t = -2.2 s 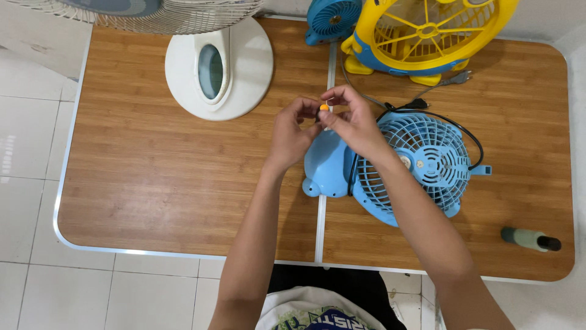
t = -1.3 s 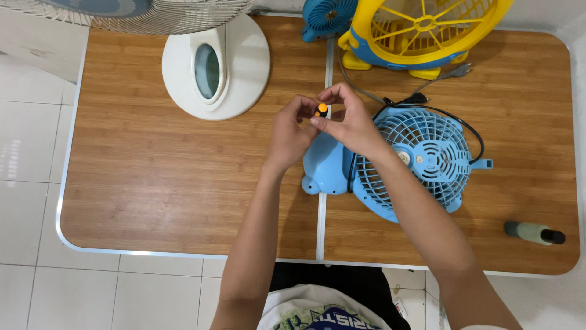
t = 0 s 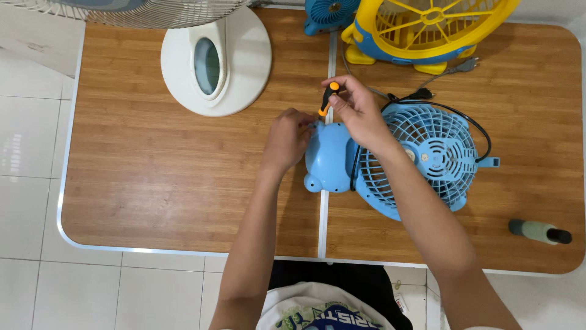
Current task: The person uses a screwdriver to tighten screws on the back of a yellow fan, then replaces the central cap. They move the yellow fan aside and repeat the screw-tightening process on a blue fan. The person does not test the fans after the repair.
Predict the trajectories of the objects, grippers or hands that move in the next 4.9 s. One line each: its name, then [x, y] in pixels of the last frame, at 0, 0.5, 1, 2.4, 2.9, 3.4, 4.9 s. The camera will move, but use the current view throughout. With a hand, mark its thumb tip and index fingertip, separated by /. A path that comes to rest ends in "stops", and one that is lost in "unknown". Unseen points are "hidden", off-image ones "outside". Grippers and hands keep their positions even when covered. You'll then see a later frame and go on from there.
black and orange screwdriver: [328, 100] [326, 104] [325, 106] [339, 100] [350, 158] [349, 154] [323, 158]
left hand: [311, 130]/[315, 119] [311, 126]/[311, 124] [312, 122]/[308, 123] [314, 167]/[310, 142] [327, 182]/[320, 141] [331, 180]/[321, 138] [325, 165]/[329, 150]
right hand: [328, 99]/[323, 86] [325, 102]/[321, 90] [325, 103]/[320, 93] [342, 98]/[337, 86] [347, 157]/[351, 143] [353, 154]/[357, 137] [323, 167]/[328, 150]

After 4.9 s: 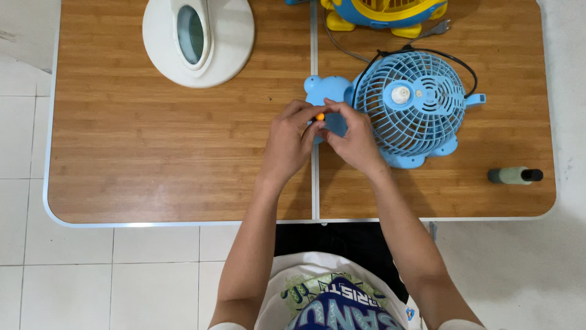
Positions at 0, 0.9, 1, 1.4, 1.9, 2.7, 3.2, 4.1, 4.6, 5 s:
left hand: [322, 124]/[326, 108] [330, 126]/[323, 118] [333, 127]/[322, 117] [335, 124]/[322, 116] [324, 125]/[325, 118] [322, 127]/[333, 113] [331, 119]/[315, 113] [335, 116]/[317, 111] [324, 120]/[331, 104] [340, 123]/[317, 116]
right hand: [318, 130]/[323, 112] [315, 138]/[319, 124] [316, 140]/[320, 122] [319, 137]/[321, 121] [319, 139]/[318, 125] [323, 133]/[317, 124] [319, 137]/[323, 117] [319, 138]/[324, 114] [321, 130]/[316, 118] [318, 141]/[319, 118]

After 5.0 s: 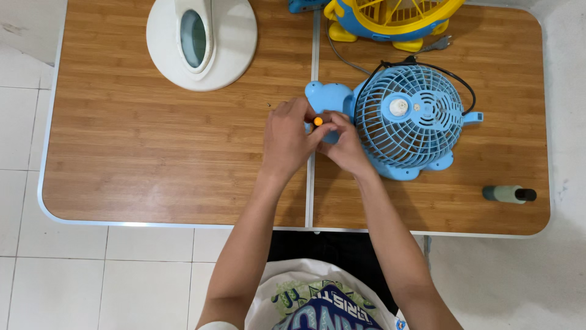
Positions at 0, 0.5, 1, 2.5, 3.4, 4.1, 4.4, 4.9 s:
black and orange screwdriver: [317, 123] [319, 121] [319, 122] [320, 123] [328, 115] [325, 113] [325, 116] [332, 117]
small dark screw: hidden hidden hidden hidden [313, 136] [290, 122] [280, 116] [266, 107]
left hand: [334, 128]/[311, 119] [319, 121]/[330, 104] [337, 127]/[313, 115] [330, 130]/[316, 116] [311, 142]/[307, 138] [275, 121]/[270, 118] [269, 113]/[264, 111] [267, 113]/[263, 110]
right hand: [313, 144]/[315, 121] [318, 133]/[314, 120] [313, 141]/[315, 122] [314, 144]/[317, 121] [321, 128]/[320, 120] [319, 128]/[320, 123] [319, 129]/[320, 124] [327, 131]/[326, 126]

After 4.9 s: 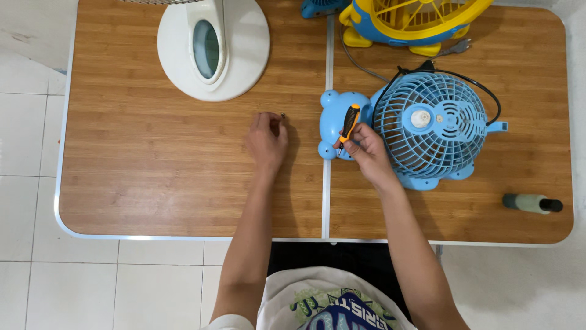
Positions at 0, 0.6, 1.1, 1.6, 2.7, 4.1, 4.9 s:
black and orange screwdriver: [348, 126] [347, 116] [330, 113] [328, 121] [343, 130] [346, 132] [344, 136]
light blue desk fan: [414, 130] [409, 123] [395, 116] stops
left hand: [282, 122]/[277, 119] [334, 143]/[315, 113] [318, 142]/[302, 117] [316, 142]/[300, 117] [348, 135]/[352, 121] [348, 135]/[354, 126] [343, 135]/[365, 120]
right hand: [343, 141]/[342, 135] [342, 134]/[340, 123] [327, 132]/[323, 126] [326, 134]/[324, 126] [338, 142]/[336, 131] [336, 145]/[340, 131] [346, 141]/[340, 136]

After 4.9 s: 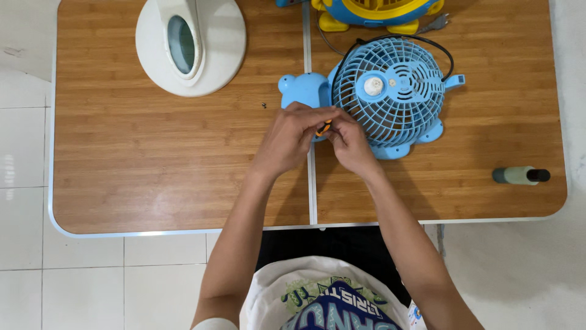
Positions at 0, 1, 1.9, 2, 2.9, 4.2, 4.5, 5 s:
black and orange screwdriver: [324, 127] [324, 125] [323, 125] [323, 122] [322, 122] [321, 121] [318, 120] [303, 127]
left hand: [319, 126]/[339, 110] [321, 124]/[336, 110] [323, 129]/[333, 114] [323, 131]/[325, 116] [327, 131]/[318, 119] [322, 132]/[323, 116] [320, 131]/[319, 114] [304, 129]/[297, 111]
right hand: [329, 133]/[322, 127] [323, 133]/[318, 124] [321, 135]/[317, 122] [320, 139]/[321, 119] [320, 138]/[321, 123] [326, 138]/[317, 123] [319, 146]/[319, 128] [318, 139]/[320, 131]

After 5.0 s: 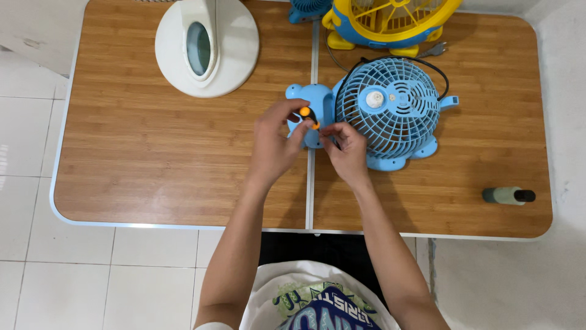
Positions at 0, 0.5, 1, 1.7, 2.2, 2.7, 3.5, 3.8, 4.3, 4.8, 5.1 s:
black and orange screwdriver: [309, 119] [240, 103] [231, 107] [258, 96] [312, 101] [316, 103] [334, 81] [334, 81] [336, 86] [337, 92] [339, 93]
light blue desk fan: [373, 113] [373, 113] [373, 113] [375, 106] [382, 121] [389, 130] stops
small dark screw: [320, 131] [269, 108] hidden hidden [272, 106] stops
left hand: [310, 122]/[306, 104] [236, 106]/[224, 93] [228, 109]/[217, 98] [251, 95]/[247, 82] [302, 94]/[304, 91] [312, 99]/[309, 89] [335, 83]/[336, 66] [335, 82]/[337, 68] [332, 86]/[346, 67] [331, 93]/[350, 74] [332, 95]/[350, 79]
right hand: [320, 138]/[322, 131] [282, 113]/[275, 101] [276, 111]/[263, 101] [336, 80]/[340, 62] [346, 100]/[353, 85] [349, 101]/[350, 90] [339, 93]/[339, 80] [339, 96]/[338, 82] [340, 98]/[338, 85] [336, 101]/[339, 89] [335, 103]/[342, 92]

